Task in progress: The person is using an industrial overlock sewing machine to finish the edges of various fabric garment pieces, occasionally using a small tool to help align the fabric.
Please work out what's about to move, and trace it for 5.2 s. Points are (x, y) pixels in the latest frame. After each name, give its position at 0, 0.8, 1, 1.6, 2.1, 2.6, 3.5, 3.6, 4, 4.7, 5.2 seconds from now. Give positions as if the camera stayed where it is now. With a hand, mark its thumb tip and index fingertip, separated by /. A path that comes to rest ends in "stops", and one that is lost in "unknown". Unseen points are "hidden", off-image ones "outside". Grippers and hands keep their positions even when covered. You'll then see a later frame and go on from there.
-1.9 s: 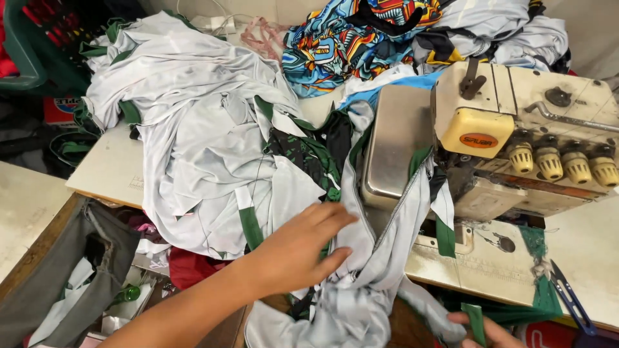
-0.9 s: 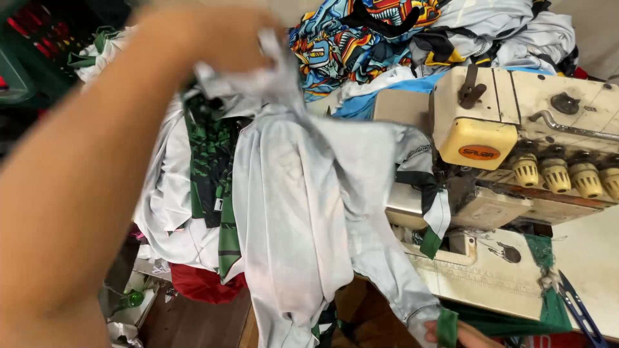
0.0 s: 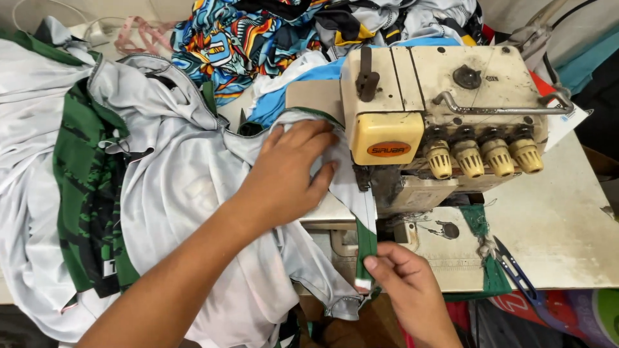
white jersey with green trim: (213, 193) (253, 173) (241, 171) (213, 174) (202, 173) (201, 187) (208, 188) (209, 189) (210, 183) (207, 187) (211, 195)
blue-handled thread snips: (515, 269) (516, 274) (517, 275) (506, 251) stops
left hand: (331, 167)/(335, 142) (348, 195)/(358, 189) (344, 195)/(352, 191) (347, 220)/(351, 211) (339, 202)/(347, 188) (331, 230)/(351, 193) (345, 200)/(345, 197) (346, 196)/(343, 189) (352, 187)/(347, 182) (351, 196)/(350, 192) (349, 261)/(344, 239)
right hand: (368, 260)/(359, 264) (514, 290)/(519, 268) (518, 290)/(518, 262) (513, 262)/(508, 233) (345, 277)/(370, 280) (367, 296)/(353, 269) (365, 270)/(355, 265) (365, 269)/(361, 259) (361, 259)/(361, 208) (370, 266)/(379, 237) (362, 280)/(345, 263)

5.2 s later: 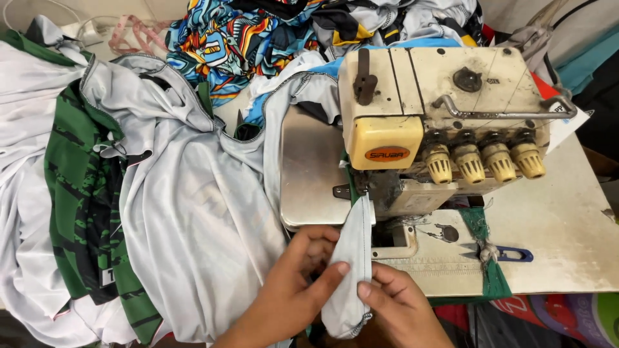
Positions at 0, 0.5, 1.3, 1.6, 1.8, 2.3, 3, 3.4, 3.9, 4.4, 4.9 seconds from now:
white jersey with green trim: (205, 198) (204, 196) (202, 192) (207, 195) (208, 192) (213, 199) (219, 204) (221, 198) (261, 221) (259, 210) (266, 190)
left hand: (346, 266)/(341, 243) (334, 252)/(356, 214) (329, 231)/(348, 198) (312, 185)/(340, 161) (312, 148)/(330, 131) (337, 212)/(342, 196) (347, 234)/(352, 210) (338, 202)/(345, 174) (314, 134)/(321, 112) (240, 216)/(245, 193) (249, 160)/(255, 147)
right hand: (360, 284)/(342, 267) (363, 297)/(349, 285) (364, 307)/(355, 301) (363, 278)/(347, 275) (363, 262)/(353, 266) (359, 290)/(345, 278) (360, 284)/(349, 279) (364, 281)/(347, 278) (361, 263)/(343, 259) (372, 276)/(355, 275) (369, 269)/(351, 274)

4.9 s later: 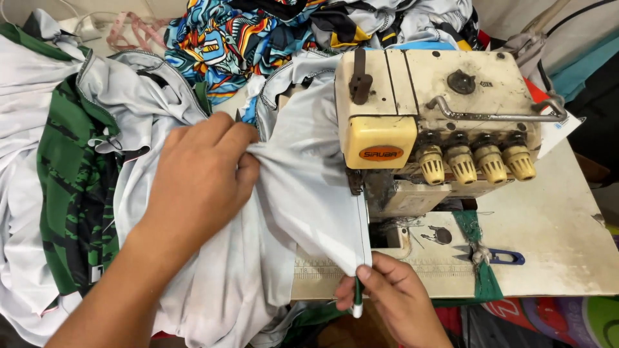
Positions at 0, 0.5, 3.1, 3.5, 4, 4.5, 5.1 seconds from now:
white jersey with green trim: (261, 189) (236, 174) (279, 62) stops
white jersey with green trim and black print: hidden (319, 314) (305, 299) (294, 327) (290, 299) (286, 291) (288, 272)
left hand: (245, 157)/(251, 144) (225, 94)/(227, 82) outside/(344, 311) outside/(341, 345) (293, 296)/(316, 279) (334, 246)/(344, 217) (346, 214)/(358, 195)
right hand: (363, 268)/(345, 274) (363, 255)/(345, 250) outside/(348, 303) (344, 328)/(326, 315) (363, 276)/(354, 276) (345, 257)/(337, 254) (358, 255)/(372, 220)

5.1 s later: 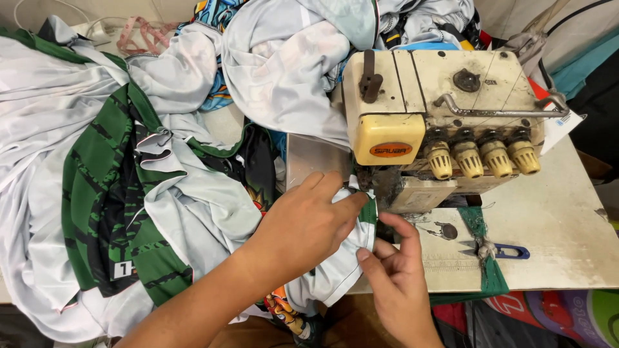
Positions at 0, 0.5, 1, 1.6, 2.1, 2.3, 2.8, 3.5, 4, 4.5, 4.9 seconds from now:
white jersey with green trim and black print: (295, 271) (299, 268) (304, 268) (306, 273) (319, 266) (322, 254) (309, 228) (296, 250) (288, 209) (281, 166) (283, 157)
left hand: (351, 214)/(362, 196) (358, 206)/(351, 187) (359, 203)/(352, 176) (354, 199)/(348, 170) (321, 244)/(344, 221) (311, 212)/(336, 189) (304, 137)/(322, 121) (261, 270)/(273, 243) (253, 126)/(260, 140) (275, 53)/(264, 17) (358, 244)/(365, 223)
right hand: (362, 254)/(376, 220) (372, 239)/(368, 198) (378, 226)/(375, 205) (374, 228)/(369, 217) (357, 262)/(351, 246) (372, 265)/(356, 263) (366, 256)/(359, 269) (376, 275)/(361, 271) (373, 281)/(354, 271) (369, 247)/(355, 250) (362, 277)/(344, 265)

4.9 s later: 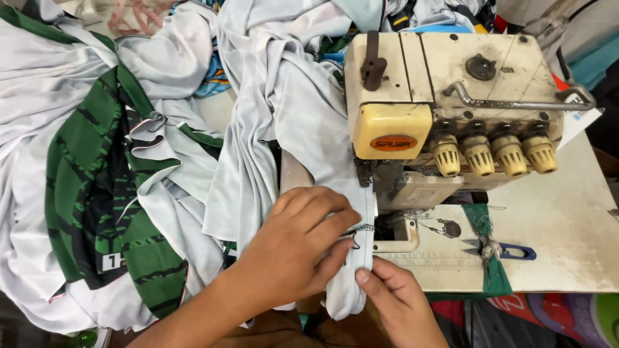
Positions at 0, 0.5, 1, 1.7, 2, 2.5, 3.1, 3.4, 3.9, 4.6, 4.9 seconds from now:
white jersey with green trim and black print: (276, 145) (264, 139) (267, 127) (259, 133) (253, 131) (256, 133) (275, 130) (274, 131) (273, 139) (276, 141) (280, 137)
blue-handled thread snips: (505, 250) (501, 252) (502, 260) (448, 252) (381, 230) (425, 249) (368, 250) (372, 245) (534, 236) (531, 244) (531, 244)
left hand: (352, 240)/(360, 218) (328, 218)/(335, 212) (321, 221)/(322, 218) (318, 221)/(323, 218) (317, 223)/(321, 220) (326, 237)/(327, 226) (340, 219)/(346, 219) (340, 220)/(346, 220) (341, 227)/(355, 219) (346, 210)/(361, 199) (344, 198)/(350, 190)
right hand: (357, 272)/(339, 259) (503, 267)/(499, 240) (515, 285)/(502, 255) (433, 267)/(444, 230) (372, 248)/(384, 220) (422, 251)/(415, 239) (368, 259)/(365, 248) (372, 254)/(368, 248) (523, 232)/(545, 219) (362, 267)/(352, 269) (362, 265)/(350, 264)

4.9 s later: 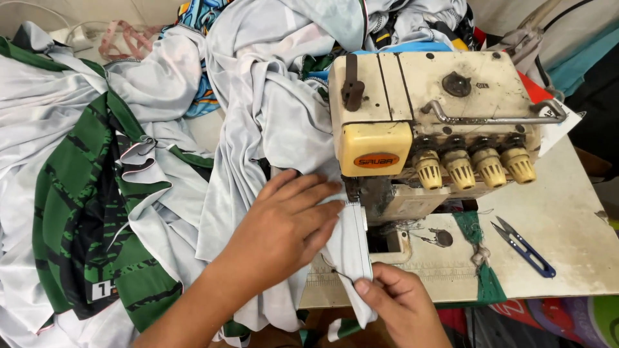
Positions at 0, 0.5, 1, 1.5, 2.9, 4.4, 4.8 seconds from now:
white jersey with green trim and black print: (271, 159) (264, 177) (257, 171) (244, 216) (195, 210) (198, 204) (195, 201)
left hand: (334, 219)/(340, 211) (315, 136)/(326, 130) (290, 90)/(307, 87) (250, 136)/(256, 144) unknown
right hand: (357, 284)/(346, 282) (356, 254)/(343, 254) (362, 264)/(351, 273) (379, 303)/(360, 297) (345, 320)/(359, 318) (368, 251)/(360, 219) (372, 243)/(362, 210)

